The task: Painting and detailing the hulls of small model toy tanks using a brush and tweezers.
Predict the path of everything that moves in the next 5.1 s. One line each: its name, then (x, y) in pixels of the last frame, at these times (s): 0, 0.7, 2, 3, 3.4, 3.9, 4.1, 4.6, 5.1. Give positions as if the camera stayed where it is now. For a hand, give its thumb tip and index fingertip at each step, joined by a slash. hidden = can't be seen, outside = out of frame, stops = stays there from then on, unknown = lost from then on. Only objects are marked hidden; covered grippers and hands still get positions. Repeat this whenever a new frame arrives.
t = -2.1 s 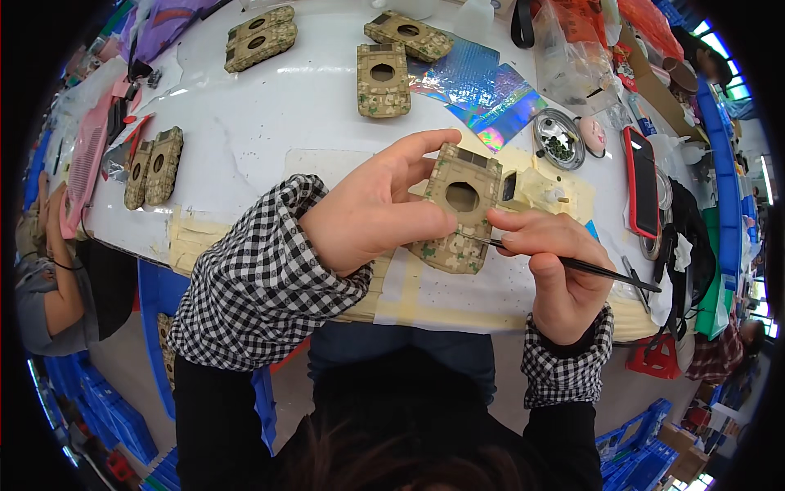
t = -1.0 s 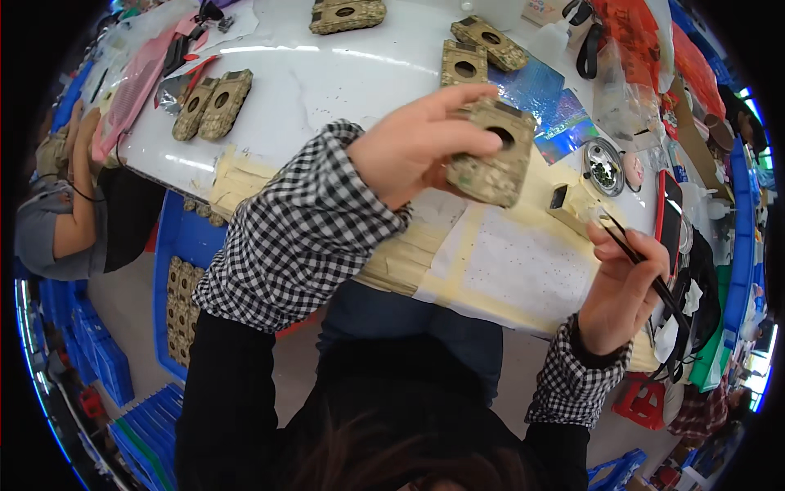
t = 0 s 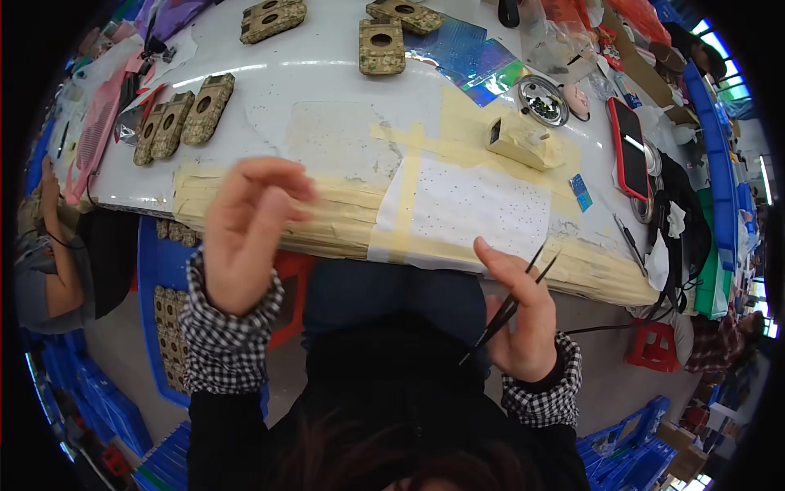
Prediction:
black tweezers: (507, 309) (473, 322) (491, 314) (506, 312) stops
silver craft knife: (629, 243) (629, 243) (557, 303) (562, 286) (560, 296) (558, 288) (560, 293) stops
left hand: (274, 196)/(291, 169) (465, 307)/(473, 358) (487, 298)/(497, 338) (505, 296)/(508, 332) (503, 294)/(509, 330) (505, 292)/(514, 322) (507, 288)/(507, 324) stops
right hand: (492, 291)/(486, 262) (643, 253)/(657, 233) (552, 303)/(557, 272) (562, 297)/(567, 265) (558, 304)/(563, 273) (558, 298)/(564, 268) (556, 300)/(564, 270) stops

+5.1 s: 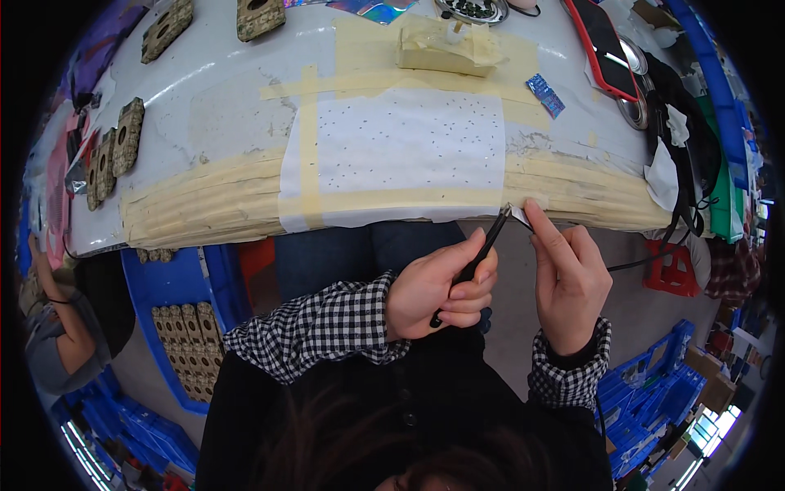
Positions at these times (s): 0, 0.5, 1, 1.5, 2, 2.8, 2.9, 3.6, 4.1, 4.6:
camouflage toy tank hull: (260, 14) (260, 14) (260, 14) (260, 14) (260, 14) (260, 14) (260, 14) (260, 14) (270, 8) (216, 20)
black tweezers: (473, 263) (470, 266) (472, 265) (476, 259) (477, 256) (425, 254) (411, 243) (414, 318) (534, 275) (635, 186)
silver craft knife: (535, 230) (538, 232) (543, 231) (532, 231) (531, 231) (604, 155) stops
left hand: (476, 228)/(479, 277) (482, 228)/(493, 262) (483, 226)/(486, 264) (484, 226)/(494, 267) (481, 222)/(485, 272) (410, 216)/(450, 244) (388, 206)/(432, 225) (332, 234)/(415, 245) outside outside
right hand: (540, 240)/(536, 202) (539, 240)/(539, 203) (540, 239)/(539, 200) (538, 238)/(536, 201) (536, 238)/(533, 200) (546, 225)/(564, 184) (470, 309)/(492, 269) (410, 374)/(400, 305) (538, 327)/(513, 234) (605, 139)/(600, 139)

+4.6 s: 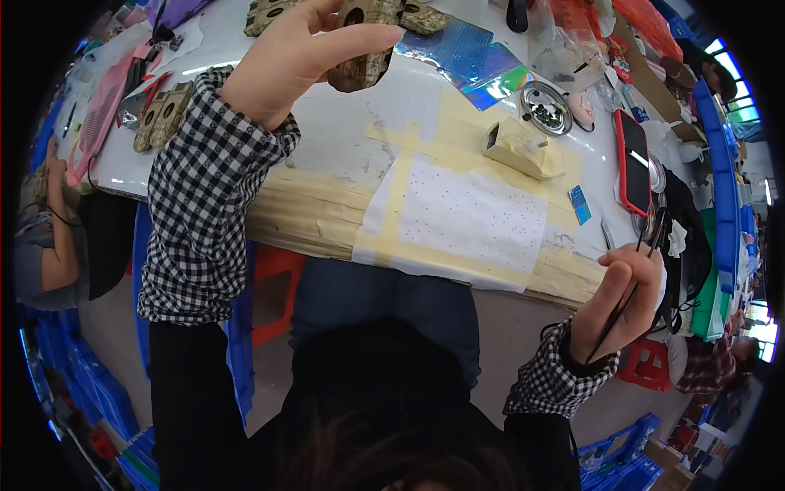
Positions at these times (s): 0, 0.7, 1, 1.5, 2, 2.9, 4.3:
camouflage toy tank hull: (365, 43) (456, 84) (472, 102) (486, 130) (492, 140) (491, 138) (474, 110)
black tweezers: (630, 288) (594, 183) (576, 181) (630, 186) (592, 177) (585, 171) (551, 221)
thin needle applicator: (541, 144) (541, 144) (541, 143) (587, 142) (543, 134) (537, 136) (553, 153)
left hand: (395, 30)/(371, 14) (435, 41)/(470, 67) (440, 54)/(481, 81) (456, 75)/(493, 107) (463, 81)/(500, 116) (465, 80)/(498, 110) (440, 61)/(474, 85)
right hand: (619, 255)/(615, 253) (566, 153)/(572, 139) (548, 155)/(559, 138) (589, 148)/(595, 136) (554, 137)/(553, 130) (546, 139)/(548, 129) (521, 214)/(521, 202)

